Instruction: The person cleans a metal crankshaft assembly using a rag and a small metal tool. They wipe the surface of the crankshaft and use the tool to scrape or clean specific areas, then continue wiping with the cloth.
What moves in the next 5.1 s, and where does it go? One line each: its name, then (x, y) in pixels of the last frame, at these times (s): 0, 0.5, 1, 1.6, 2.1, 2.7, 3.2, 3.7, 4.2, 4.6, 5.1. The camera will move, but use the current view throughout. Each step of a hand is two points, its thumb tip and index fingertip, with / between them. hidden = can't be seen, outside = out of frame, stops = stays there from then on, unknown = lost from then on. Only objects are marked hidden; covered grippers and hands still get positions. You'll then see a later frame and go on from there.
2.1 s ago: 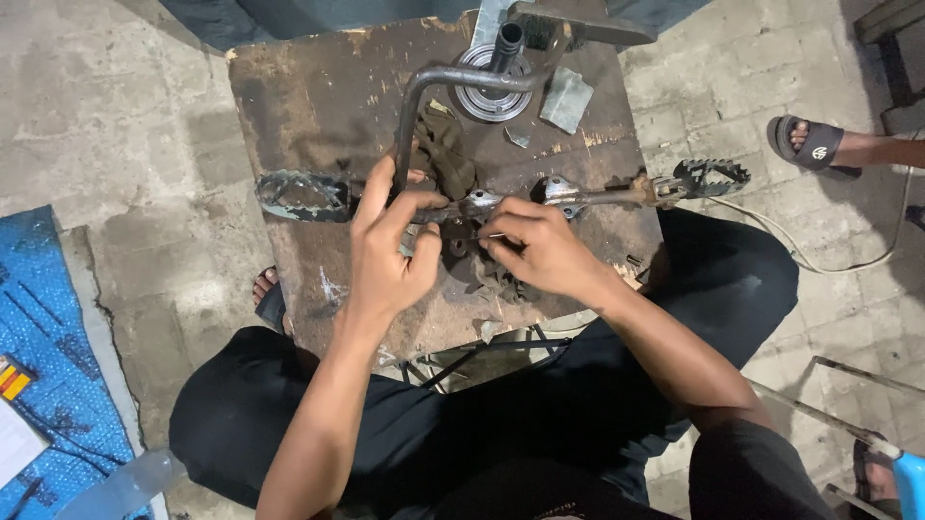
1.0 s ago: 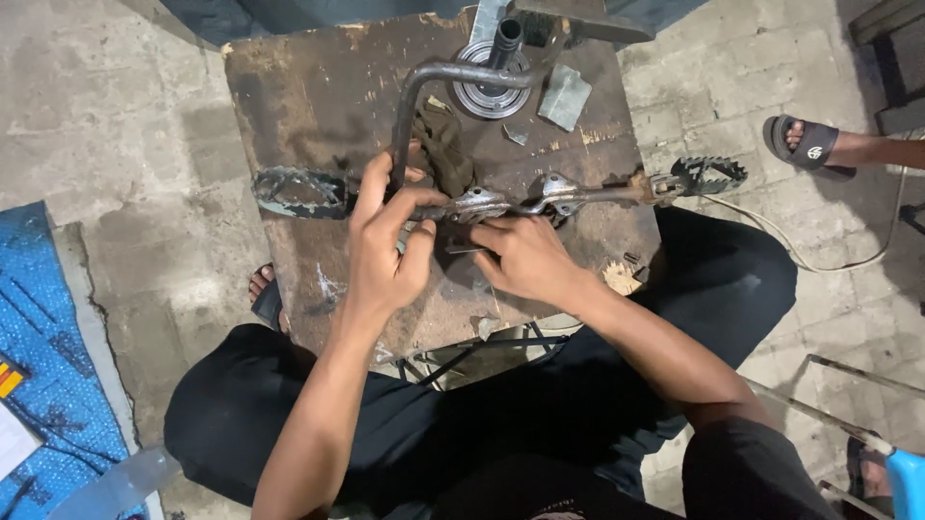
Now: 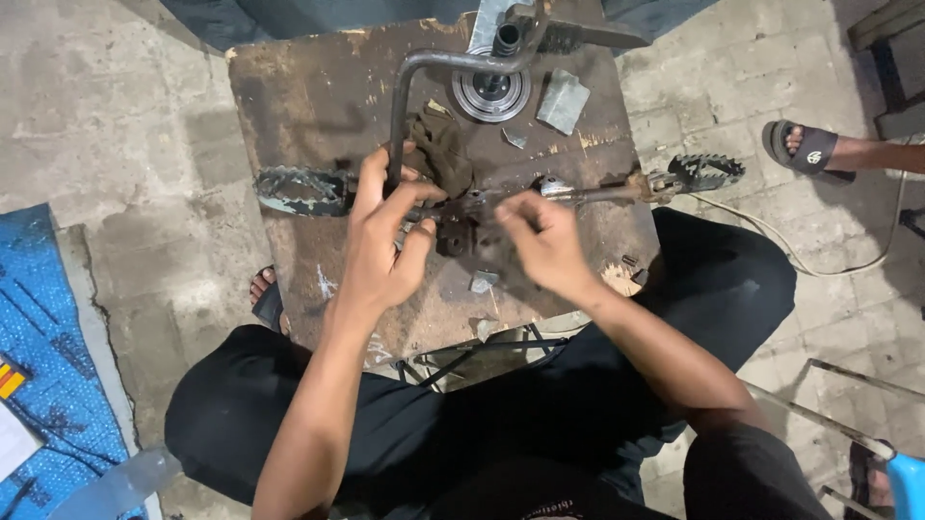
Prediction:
flat silver metal blade: (482, 268) (479, 260) (501, 222) (484, 231) (482, 239) (485, 233) (500, 234) (460, 220) stops
right hand: (502, 213)/(497, 221) (475, 267)/(468, 263) (489, 230)/(513, 250) (488, 245)/(485, 234) (485, 251)/(488, 258) (490, 242)/(490, 240) (486, 248)/(487, 251) (486, 231)/(485, 239) (490, 221)/(485, 224) (490, 222)/(482, 222) (490, 220)/(480, 219)

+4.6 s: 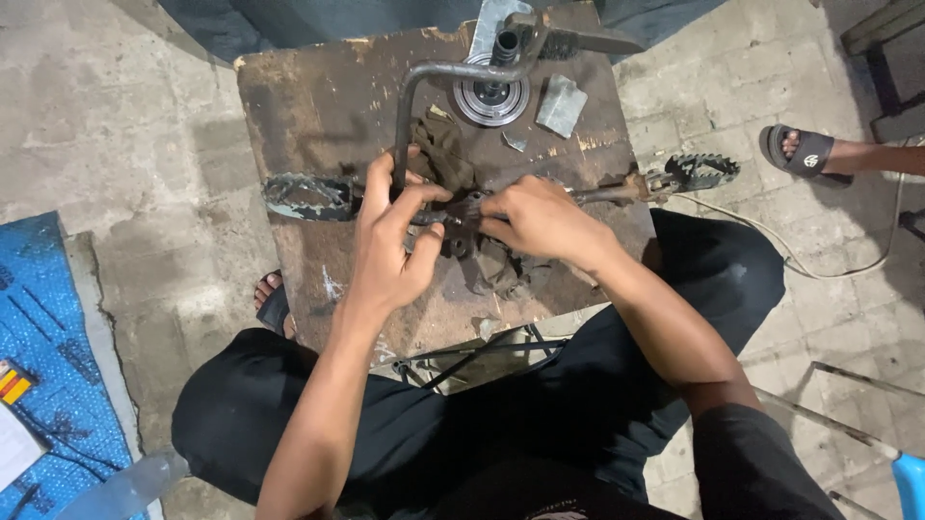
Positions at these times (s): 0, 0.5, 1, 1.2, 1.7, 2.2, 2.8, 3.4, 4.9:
metal crank assembly with toothed foot pegs and bent rod: (471, 209) (470, 210) (470, 211) (471, 211) (481, 217) (471, 220) (480, 223) (482, 228) (438, 224)
flat silver metal blade: (462, 221) (466, 219) (482, 194) (485, 189) (494, 192) (477, 189) (493, 176) (423, 130) (412, 185)
left hand: (437, 224)/(451, 203) (439, 227)/(450, 205) (431, 220)/(448, 200) (426, 216)/(440, 194) (329, 171)/(295, 143) (333, 167)/(354, 161) (390, 187)/(362, 195) (388, 193)/(368, 198) (389, 192)/(368, 202)
right hand: (492, 225)/(484, 225) (492, 223)/(482, 222) (489, 196)/(494, 200) (486, 194)/(491, 202) (490, 193)/(498, 196) (482, 189)/(489, 193) (490, 173)/(492, 174) (441, 129)/(436, 130) (434, 175)/(427, 174)

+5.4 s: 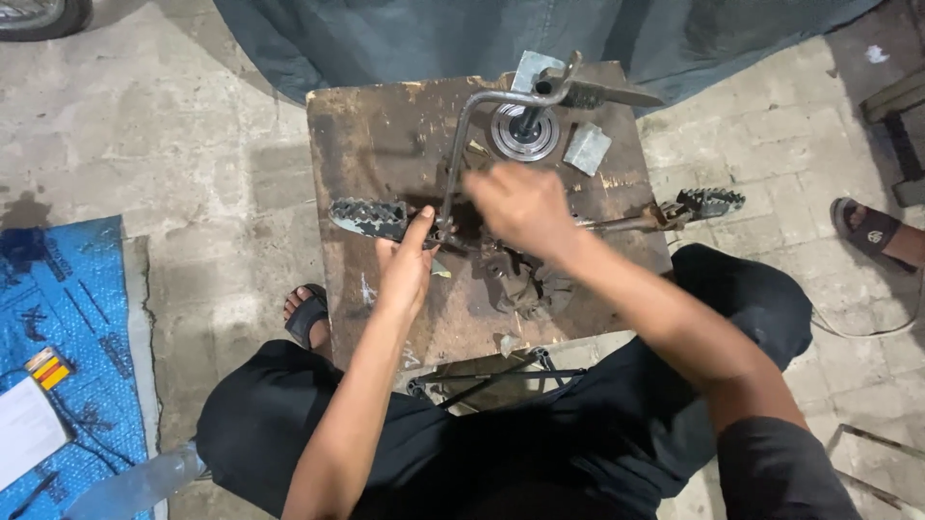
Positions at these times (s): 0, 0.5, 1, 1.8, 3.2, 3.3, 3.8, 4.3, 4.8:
metal crank assembly with toothed foot pegs and bent rod: (488, 243) (505, 238) (494, 240) (510, 236) (510, 233) (510, 233) (490, 238) stops
flat silver metal blade: (456, 183) (458, 161) (491, 183) (535, 214) (557, 198) stops
tiny thin metal scraper piece: hidden hidden hidden hidden (552, 253) (519, 239) hidden hidden hidden
left hand: (433, 214)/(412, 221) (430, 216)/(410, 225) (422, 214)/(401, 221) (419, 214)/(397, 225) (395, 215)/(377, 199) (435, 220)/(415, 198) (447, 215)/(437, 192) (449, 215)/(439, 197) (445, 223)/(440, 197)
right hand: (477, 180)/(475, 182) (478, 160)/(480, 164) (507, 223)/(520, 226) (555, 225)/(549, 220) (560, 265)/(560, 259) (523, 250)/(524, 238) (460, 190)/(457, 192) (467, 160)/(466, 164) (459, 199)/(454, 203)

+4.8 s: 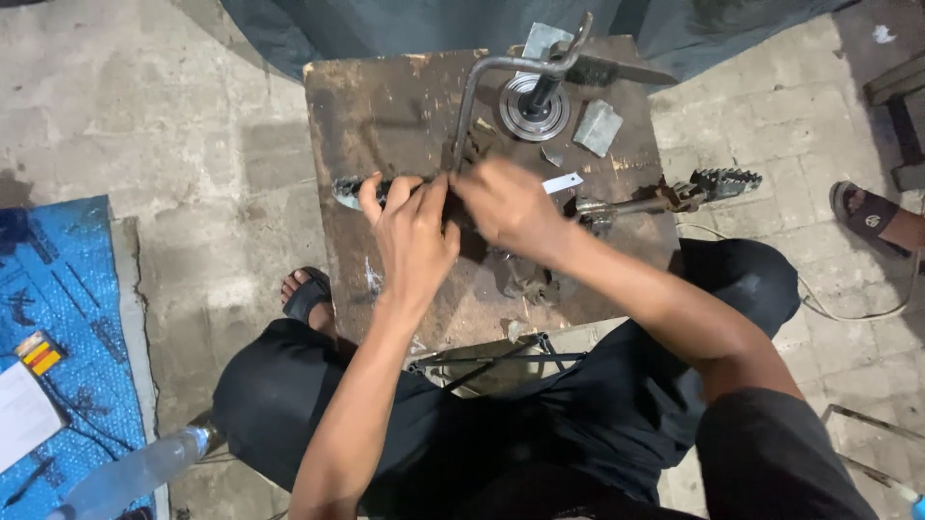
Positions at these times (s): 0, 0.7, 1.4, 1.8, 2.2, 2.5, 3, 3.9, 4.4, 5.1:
metal crank assembly with toothed foot pegs and bent rod: (499, 221) (489, 224) (475, 224) (507, 224) stops
dirty grey-brown rag: (526, 273) (526, 273) (526, 273) (526, 273) (559, 273) (557, 248) (574, 256) (562, 269) stops
tiny thin metal scraper piece: hidden (467, 172) (492, 201) (503, 197) (558, 220) (585, 208) hidden hidden hidden hidden
left hand: (449, 207)/(445, 180) (456, 201)/(447, 179) (461, 199)/(451, 169) (477, 209)/(476, 196) (543, 293)/(551, 274) (561, 280)/(573, 263) (551, 257)/(557, 254) (552, 265)/(555, 243) (546, 257)/(556, 245) (544, 251)/(548, 237)
right hand: (466, 183)/(459, 187) (474, 178)/(467, 165) (503, 200)/(487, 184) (510, 200)/(506, 188) (561, 231)/(564, 214) (593, 222)/(598, 205) (588, 267)/(591, 260) (560, 262)/(563, 246) (562, 262)/(564, 257) (557, 262)/(559, 261)

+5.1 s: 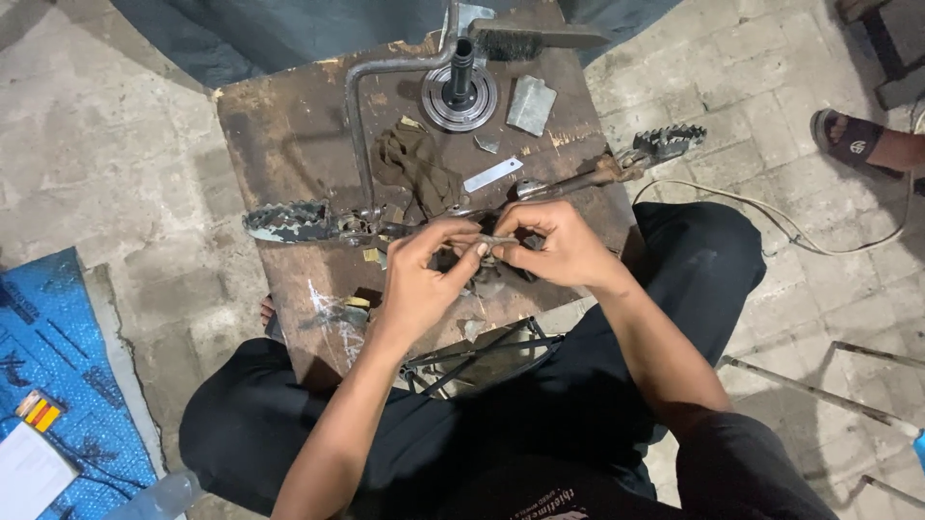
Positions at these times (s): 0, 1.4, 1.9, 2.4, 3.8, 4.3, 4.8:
dirty grey-brown rag: (494, 260) (501, 274) (504, 269) (505, 267) (513, 257) stops
left hand: (480, 245)/(480, 230) (490, 257)/(493, 253) (489, 244)/(494, 240) (492, 258)/(494, 250) (497, 255)/(498, 258) (485, 254)/(483, 251) (485, 265)/(484, 256)
right hand: (497, 253)/(498, 253) (499, 223)/(496, 227) (497, 224)/(507, 236) (509, 232)/(509, 226) (505, 225)/(491, 225) (514, 225)/(508, 206) (523, 234)/(523, 215)

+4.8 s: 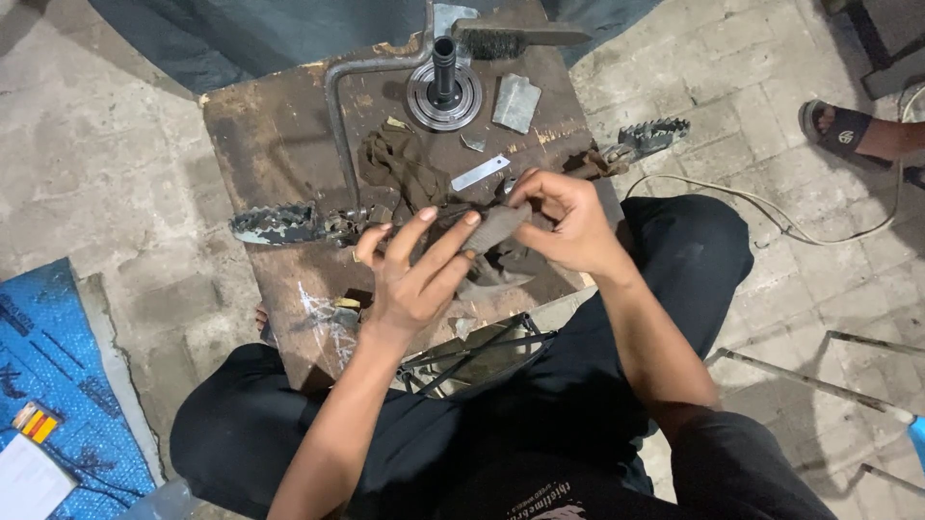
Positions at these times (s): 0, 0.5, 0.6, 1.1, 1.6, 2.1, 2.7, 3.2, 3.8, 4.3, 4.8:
dirty grey-brown rag: (496, 248) (468, 242) (465, 244) (475, 253) (492, 256) (493, 268) (501, 273) (498, 272) (495, 271) (494, 262) (501, 263)
left hand: (471, 261)/(472, 253) (395, 222)/(391, 224) (395, 223)/(388, 220) (441, 235)/(446, 235) (475, 276)/(487, 255) (467, 261)/(474, 251) (477, 274)/(476, 275) (477, 269)/(477, 275) (479, 270)/(478, 278) (465, 266)/(467, 272) (476, 279)/(480, 285)
right hand: (510, 230)/(509, 211) (512, 238)/(520, 226) (514, 236)/(525, 226) (488, 236)/(489, 232) (491, 227)/(492, 223) (498, 253)/(486, 244) (485, 249)/(475, 254) (486, 237)/(485, 250) (483, 230)/(483, 248) (491, 219)/(507, 243) (506, 251)/(508, 238)

